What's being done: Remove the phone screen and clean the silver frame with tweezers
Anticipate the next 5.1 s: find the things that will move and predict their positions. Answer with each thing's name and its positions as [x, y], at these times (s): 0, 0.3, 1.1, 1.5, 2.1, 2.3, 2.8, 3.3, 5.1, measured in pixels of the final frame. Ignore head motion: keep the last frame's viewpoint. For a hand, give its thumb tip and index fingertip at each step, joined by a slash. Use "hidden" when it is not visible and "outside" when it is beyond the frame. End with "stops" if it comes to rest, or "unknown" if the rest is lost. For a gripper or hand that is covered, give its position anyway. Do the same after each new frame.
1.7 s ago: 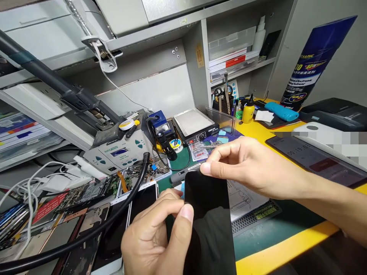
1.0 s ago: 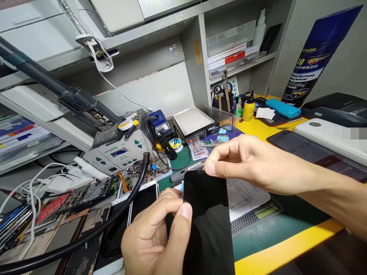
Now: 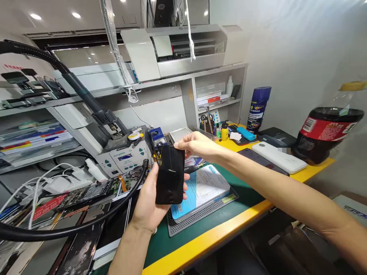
phone screen with silver frame: [170, 175] [159, 162] [167, 158] [168, 159] [170, 162] [173, 164] [178, 166] [181, 167] [184, 167]
metal tweezers: [197, 156] [197, 156] [195, 155] [198, 148] [208, 124] [217, 131] [215, 149] [210, 151] [207, 139]
left hand: [163, 165]/[183, 166] [151, 154]/[168, 149] [154, 152]/[174, 148] [157, 152]/[174, 148] [159, 154]/[177, 151] [162, 155]/[181, 153] [168, 159]/[189, 158] [169, 162]/[189, 159] [172, 155]/[180, 154]
right hand: [172, 145]/[177, 154] [185, 141]/[188, 145] [199, 155]/[199, 157] [195, 149]/[198, 151] [204, 131]/[198, 130] [202, 129]/[198, 130] [201, 148]/[193, 139] [202, 151]/[193, 147] [189, 144]/[193, 154]

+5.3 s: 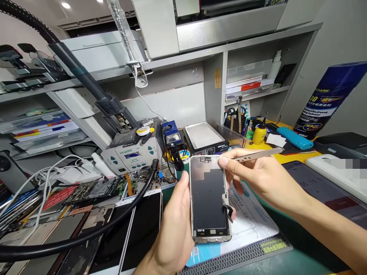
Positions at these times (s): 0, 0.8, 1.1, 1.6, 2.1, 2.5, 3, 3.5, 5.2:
phone screen with silver frame: [209, 198] [205, 198] [217, 207] [221, 214] [222, 215] [217, 215] [213, 219] [209, 220] [204, 195]
metal tweezers: [252, 157] [264, 168] [269, 141] [248, 141] [247, 141] [237, 131] [231, 120] [225, 121] [238, 144]
left hand: [189, 170]/[221, 174] [187, 175]/[223, 183] [199, 179]/[240, 203] [204, 184]/[248, 213] [204, 185]/[247, 218] [202, 179]/[247, 214] [197, 177]/[243, 219] [194, 177]/[242, 221] [185, 192]/[216, 184]
right hand: [217, 160]/[230, 182] [245, 164]/[237, 161] [246, 149]/[246, 142] [240, 142]/[241, 141] [238, 143]/[238, 144] [225, 143]/[226, 143] [216, 140]/[216, 138] [206, 146]/[211, 142] [244, 137]/[235, 140]

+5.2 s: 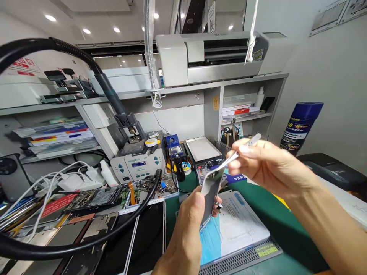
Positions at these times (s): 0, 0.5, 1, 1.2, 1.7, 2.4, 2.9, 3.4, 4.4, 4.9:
phone screen with silver frame: [209, 196] [206, 196] [203, 195] [204, 198] [201, 198] [200, 198] [204, 200] [205, 201] [204, 205] hidden
metal tweezers: [235, 155] [229, 168] [237, 161] [251, 148] [229, 159] [241, 145] [239, 160] [222, 171] [219, 174] [227, 170]
right hand: [238, 150]/[232, 152] [230, 162]/[226, 168] [234, 154]/[234, 164] [249, 145]/[238, 147] [236, 151]/[224, 156] [240, 146]/[237, 142] [226, 159]/[218, 157] [220, 175]/[207, 166] [220, 176]/[205, 167] [231, 176]/[214, 168]

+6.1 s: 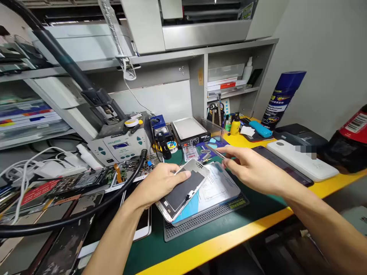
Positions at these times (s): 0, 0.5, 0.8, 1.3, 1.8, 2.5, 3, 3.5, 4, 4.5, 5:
phone screen with silver frame: [183, 189] [194, 181] [198, 184] stops
metal tweezers: [224, 157] [228, 180] [227, 186] [222, 186] [220, 188] [221, 188] [224, 186] [223, 186] [221, 186] stops
left hand: [194, 173]/[180, 185] [202, 188]/[188, 171] [207, 194]/[198, 174] [206, 191]/[205, 173] stops
right hand: [222, 158]/[213, 152] [233, 186]/[241, 195] [226, 187]/[233, 194] [224, 189]/[225, 195] [223, 192]/[224, 201] [226, 194]/[221, 192] [227, 191]/[223, 186] [226, 192]/[223, 185] [225, 192]/[228, 198] [227, 191]/[232, 199] [228, 189]/[232, 199]

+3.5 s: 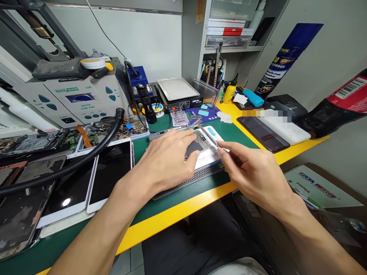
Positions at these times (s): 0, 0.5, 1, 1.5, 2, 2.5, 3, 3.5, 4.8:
phone screen with silver frame: [190, 150] [189, 149] [190, 148] [189, 148] [190, 148] [189, 148] [184, 143] [171, 139] [214, 133]
metal tweezers: [217, 147] [214, 148] [214, 146] [215, 145] [222, 150] [227, 155] [247, 154] [260, 136] [343, 87]
left hand: [198, 151]/[197, 136] [198, 151]/[196, 135] [198, 151]/[197, 135] [199, 152]/[197, 136] [197, 151]/[199, 138] [191, 155]/[201, 142] [190, 150]/[192, 130] [175, 129]/[170, 135] [204, 122]/[194, 133]
right hand: [221, 152]/[216, 146] [218, 153]/[220, 159] [220, 152]/[223, 159] [222, 149]/[224, 158] [228, 154]/[227, 160] [228, 162]/[246, 178] [238, 160]/[240, 170] [250, 139]/[236, 149] [287, 98]/[297, 91]

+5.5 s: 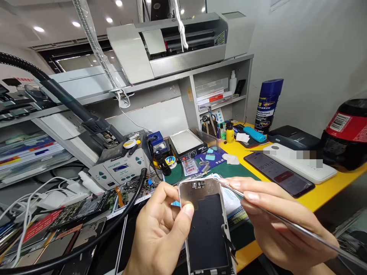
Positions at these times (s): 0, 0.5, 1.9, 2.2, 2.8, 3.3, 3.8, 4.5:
metal tweezers: [281, 219] [271, 235] [287, 234] [288, 234] [302, 227] [302, 229] [300, 231] [301, 234]
left hand: [189, 199]/[182, 212] [188, 199]/[182, 210] [188, 204]/[190, 207] [191, 203]/[192, 208] [188, 202]/[191, 202] [187, 203]/[190, 204] [190, 200]/[193, 201] [191, 202]/[195, 205]
right hand: [241, 208]/[246, 200] [241, 211]/[238, 209] [248, 213]/[247, 209] [252, 212]/[253, 206] [265, 212]/[256, 205] [258, 211]/[250, 205] [253, 212]/[249, 208] [253, 210]/[249, 204]

